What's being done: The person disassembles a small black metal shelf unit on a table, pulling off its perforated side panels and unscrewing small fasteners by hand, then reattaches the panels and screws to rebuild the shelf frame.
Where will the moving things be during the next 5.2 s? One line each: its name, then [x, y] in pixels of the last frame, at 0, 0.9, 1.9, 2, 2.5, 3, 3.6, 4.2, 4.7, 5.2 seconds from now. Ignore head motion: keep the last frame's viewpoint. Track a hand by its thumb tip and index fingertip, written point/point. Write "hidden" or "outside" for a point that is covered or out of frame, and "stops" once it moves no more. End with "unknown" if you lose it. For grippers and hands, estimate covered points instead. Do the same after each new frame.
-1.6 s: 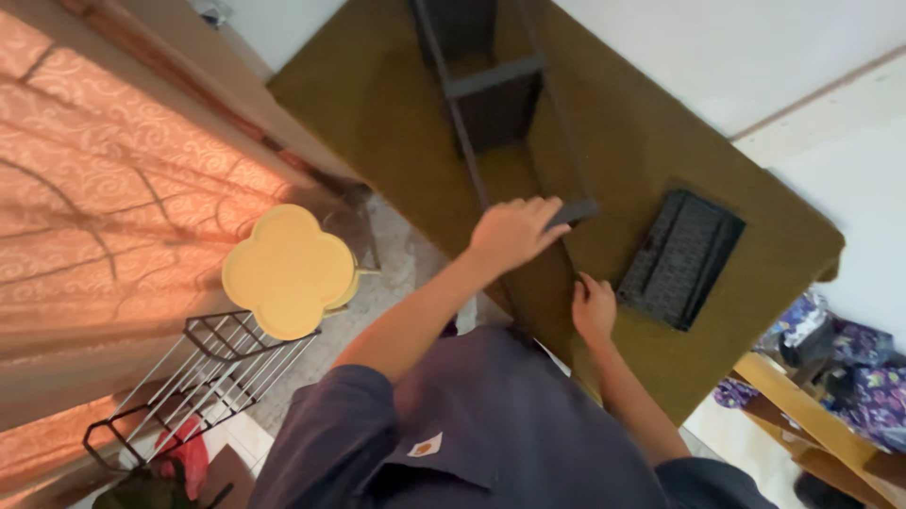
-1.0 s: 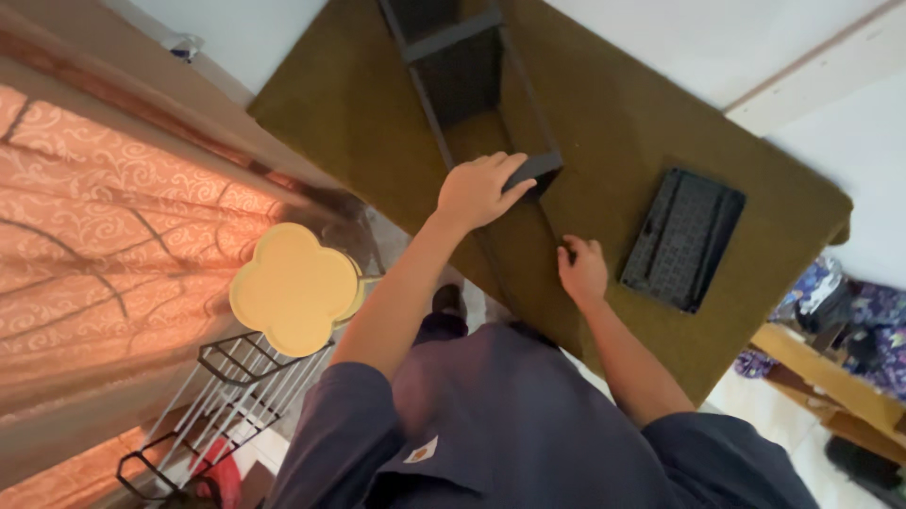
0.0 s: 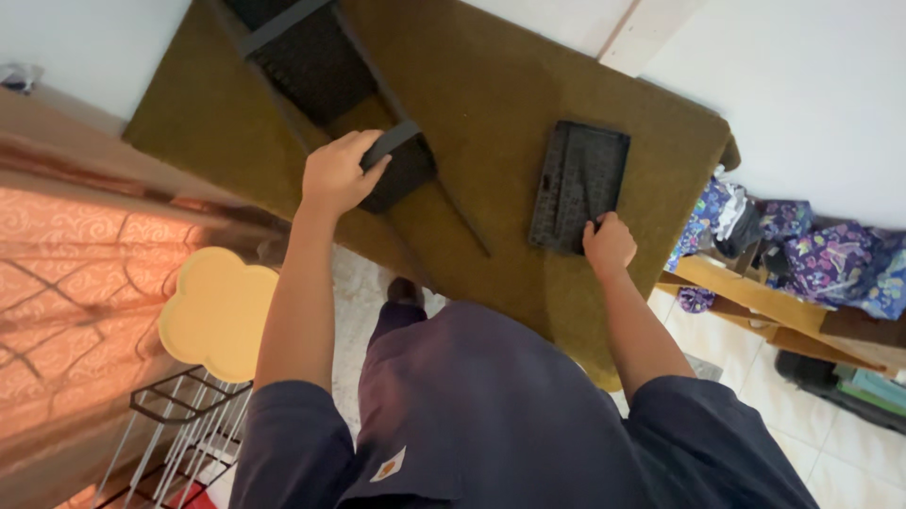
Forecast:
black shelf frame: [309, 59] [295, 46] [286, 32] [287, 31] [285, 35] [282, 31] [288, 38] [310, 46] [337, 76] [337, 76]
thin black rod: [587, 191] [476, 179] [471, 192] [471, 190] [471, 197] [472, 196] [468, 192] [490, 209] [497, 186] [497, 186]
thin black rod: [558, 184] [558, 184] [558, 184] [558, 184] [558, 184] [558, 184] [558, 184] [558, 184] [572, 173] [495, 273]
left hand: [387, 159]/[382, 137] [421, 151]/[408, 134] [421, 156]/[408, 140] [420, 156]/[408, 141] [414, 160]/[407, 141] [418, 161]/[410, 141] [420, 161]/[411, 142] [427, 172]/[417, 122] [370, 201]/[354, 152] [373, 185]/[357, 158]
right hand: [590, 223]/[603, 218] [502, 214]/[506, 198] [490, 212]/[499, 238] [491, 208]/[501, 235] [481, 227]/[497, 239] [486, 221]/[487, 245] [483, 208]/[492, 238] [553, 220]/[575, 223] [583, 189]/[579, 224] [525, 300]/[527, 293]

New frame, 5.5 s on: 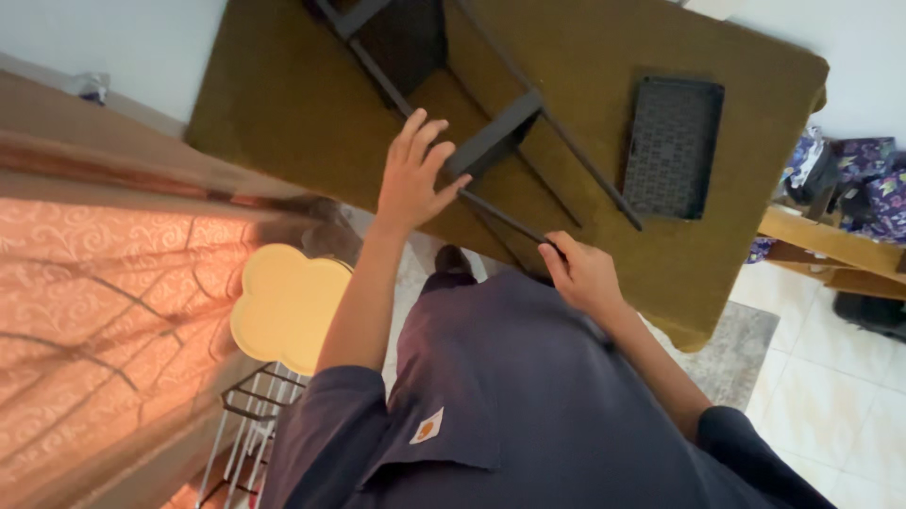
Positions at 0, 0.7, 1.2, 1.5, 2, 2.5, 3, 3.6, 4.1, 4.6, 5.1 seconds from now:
black shelf frame: [401, 40] [383, 32] [380, 28] [382, 28] [384, 39] [392, 28] [388, 28] [385, 23] [372, 17] [380, 24] [371, 20]
thin black rod: [592, 170] [593, 177] [592, 175] [590, 178] [598, 186] [601, 186] [602, 182] [599, 180] [594, 166] [600, 167] [580, 149]
thin black rod: [507, 219] [499, 218] [496, 221] [498, 233] [503, 248] [507, 247] [508, 244] [503, 238] [509, 239] [509, 237] [502, 227]
left hand: [465, 178]/[451, 149] [456, 191]/[449, 158] [458, 192]/[451, 158] [496, 275]/[507, 245] [517, 259]/[507, 259] [513, 265]/[524, 259] [509, 261]/[509, 261] [522, 241]/[513, 244] [512, 239]/[511, 239] [523, 245]/[514, 245] [495, 228]/[512, 218]
right hand: [546, 250]/[549, 241] [533, 255]/[540, 252] [528, 260]/[535, 260] [527, 268]/[532, 287] [535, 267]/[545, 295] [537, 294]/[549, 303] [548, 280]/[555, 310] [528, 281]/[542, 297] [528, 268]/[536, 274] [535, 262]/[537, 287] [587, 250]/[582, 248]

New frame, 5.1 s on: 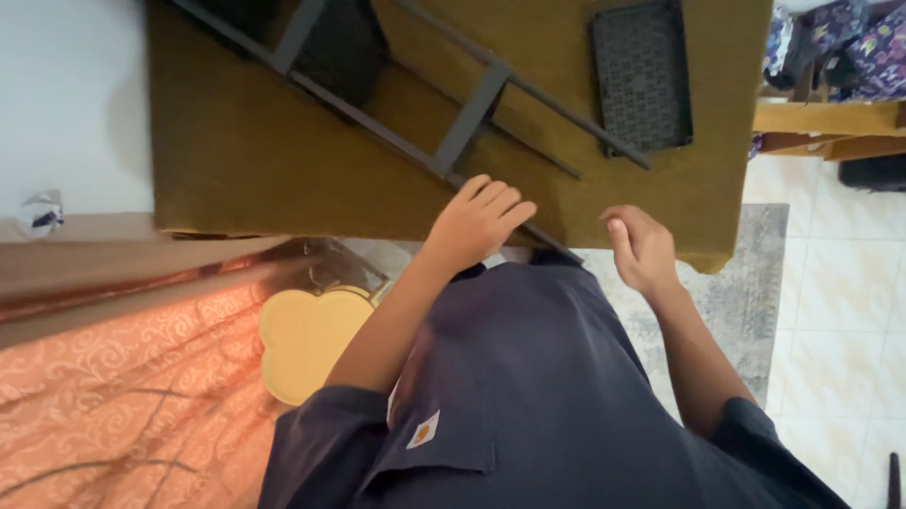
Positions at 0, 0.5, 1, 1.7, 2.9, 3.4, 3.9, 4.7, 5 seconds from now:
black shelf frame: [331, 49] [354, 88] [354, 88] [384, 122] [428, 144] stops
black perforated tray panel: [641, 78] [634, 95] [664, 192] [689, 207] [582, 288] [504, 387] [553, 452] [582, 462] [589, 475]
thin black rod: [579, 122] [532, 136] [532, 136] [517, 150] [497, 33] hidden hidden hidden hidden
thin black rod: [521, 225] [471, 230] [471, 230] [450, 241] [459, 141] stops
small black plastic hook: hidden hidden hidden hidden hidden [558, 304] [610, 255] [628, 264] [632, 269]
left hand: [511, 224]/[526, 210] [484, 288]/[493, 275] [578, 257]/[573, 243] [597, 205]/[580, 193] [545, 250]/[511, 209] [463, 335]/[421, 306] [484, 359]/[446, 333] [492, 372]/[463, 339] [493, 378]/[465, 343]
right hand: [609, 220]/[603, 218] [617, 178]/[619, 161] [603, 268]/[601, 245] [605, 274]/[610, 264] [586, 297]/[574, 294] [564, 300]/[552, 292] [623, 245]/[612, 235] [629, 258]/[620, 248] [632, 264]/[630, 255]

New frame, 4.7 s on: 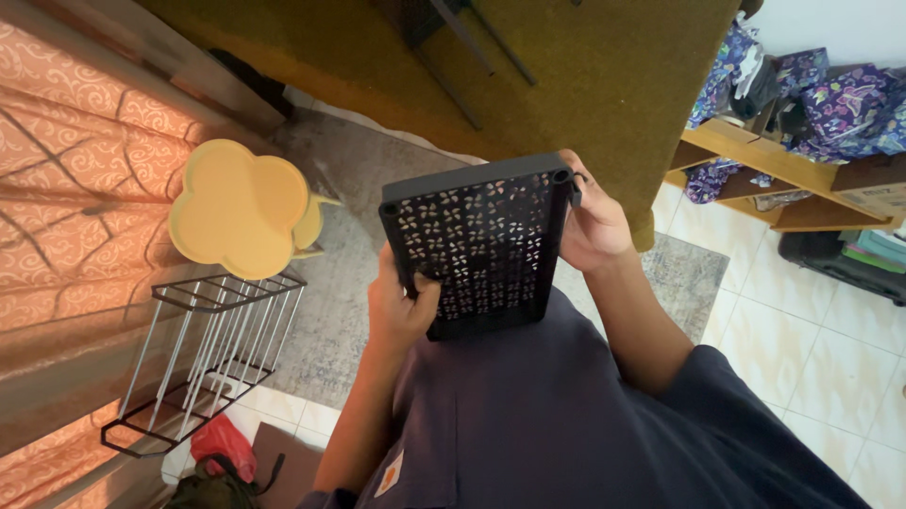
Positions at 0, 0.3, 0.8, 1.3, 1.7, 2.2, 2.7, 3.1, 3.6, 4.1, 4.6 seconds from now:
black perforated tray panel: [478, 247] [479, 249] [487, 249] [494, 252] [472, 243] [475, 242] [448, 210] [454, 190] [456, 192] [423, 183] [425, 160]
small black plastic hook: [576, 189] [578, 193] [583, 185] [593, 187] [548, 159] hidden hidden hidden hidden hidden hidden
left hand: [419, 274]/[402, 231] [418, 279]/[403, 233] [425, 281]/[408, 233] [430, 282]/[416, 228] [421, 269]/[399, 216] [422, 267]/[400, 214] [407, 247]/[381, 205] [423, 223]/[394, 194] [420, 228]/[398, 200] [392, 229]/[367, 214] [422, 230]/[400, 210]
right hand: [578, 182]/[573, 174] [579, 186]/[580, 180] [581, 175]/[570, 178] [593, 169]/[572, 161] [572, 168]/[539, 143] [559, 165]/[531, 175] [550, 154]/[549, 133] [435, 250]/[430, 221] [438, 265]/[427, 246] [553, 195]/[561, 221] [538, 198]/[532, 216]

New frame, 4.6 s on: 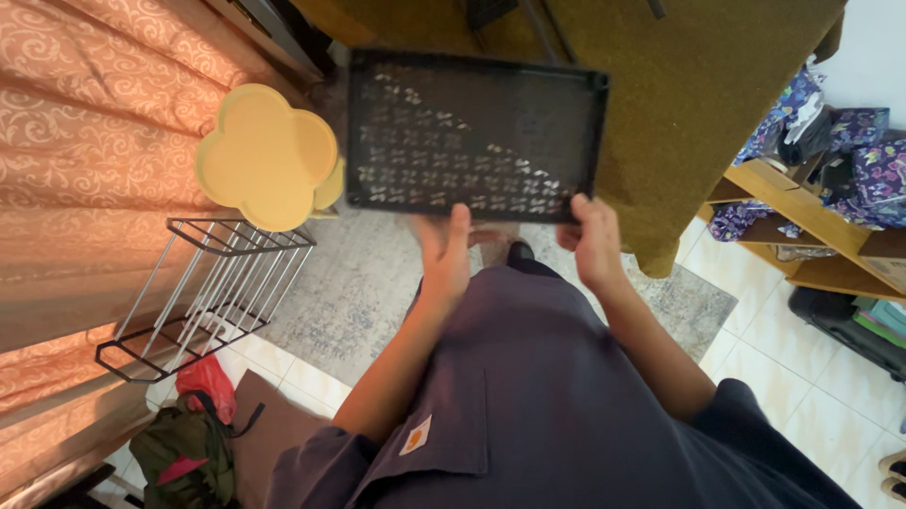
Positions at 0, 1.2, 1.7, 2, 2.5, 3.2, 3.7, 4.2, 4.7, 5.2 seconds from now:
black perforated tray panel: [476, 137] [473, 242] [460, 213] [462, 208] [473, 225] [471, 229] [479, 226] stops
small black plastic hook: hidden hidden [589, 189] [616, 150] [607, 150] [594, 166] [568, 160] [564, 158] [554, 156] [551, 153]
left hand: [462, 209]/[442, 184] [611, 186]/[621, 154] [553, 114]/[514, 127] [531, 65]/[494, 101] [549, 119]/[513, 128] [548, 131]/[518, 126] [552, 164]/[548, 133] [551, 177]/[555, 142] [552, 175]/[546, 142] [549, 180]/[537, 145]
right hand: [580, 199]/[569, 215] [567, 215]/[553, 217] [591, 180]/[576, 153] [617, 162]/[606, 126] [617, 155]/[605, 125] [605, 148]/[580, 178] [570, 167]/[583, 137] [568, 167]/[576, 138] [562, 153]/[571, 138] [552, 167]/[562, 147]

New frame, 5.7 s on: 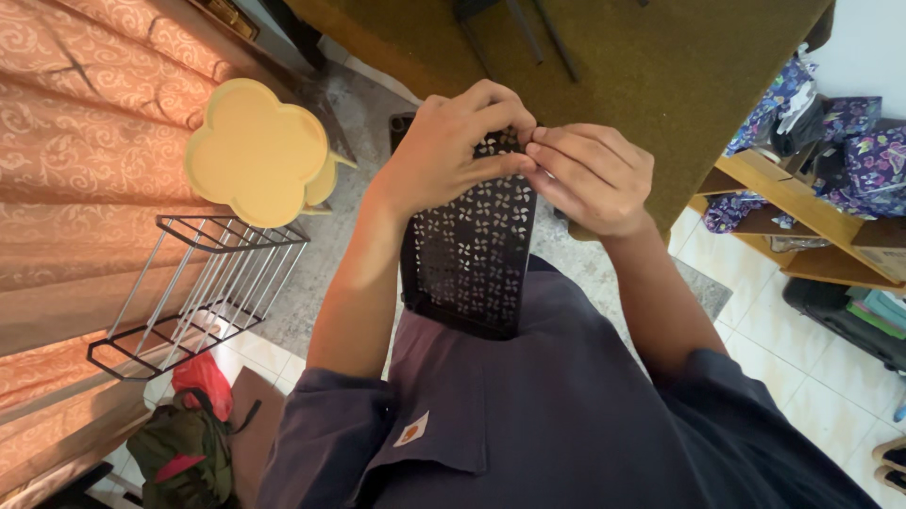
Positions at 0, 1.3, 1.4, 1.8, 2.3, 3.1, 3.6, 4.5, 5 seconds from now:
black perforated tray panel: [466, 228] [472, 227] [470, 227] [467, 229] [473, 226] [476, 223] [478, 136] [607, 140] [647, 124]
small black plastic hook: hidden [561, 152] [557, 152] [557, 153] [549, 159] [544, 165] hidden hidden hidden
left hand: [530, 168]/[524, 138] [562, 189]/[547, 117] [560, 174]/[547, 117] [549, 164]/[546, 118] [552, 177]/[554, 113] [557, 185]/[560, 123] [411, 82]/[425, 44] [492, 179]/[483, 145] [555, 176]/[544, 143]
right hand: [522, 156]/[535, 144] [569, 164]/[572, 145] [568, 167]/[573, 145] [565, 170]/[571, 149] [573, 166]/[574, 128] [569, 155]/[545, 147] [603, 157]/[535, 148] [707, 126]/[716, 95] [752, 81]/[740, 81]

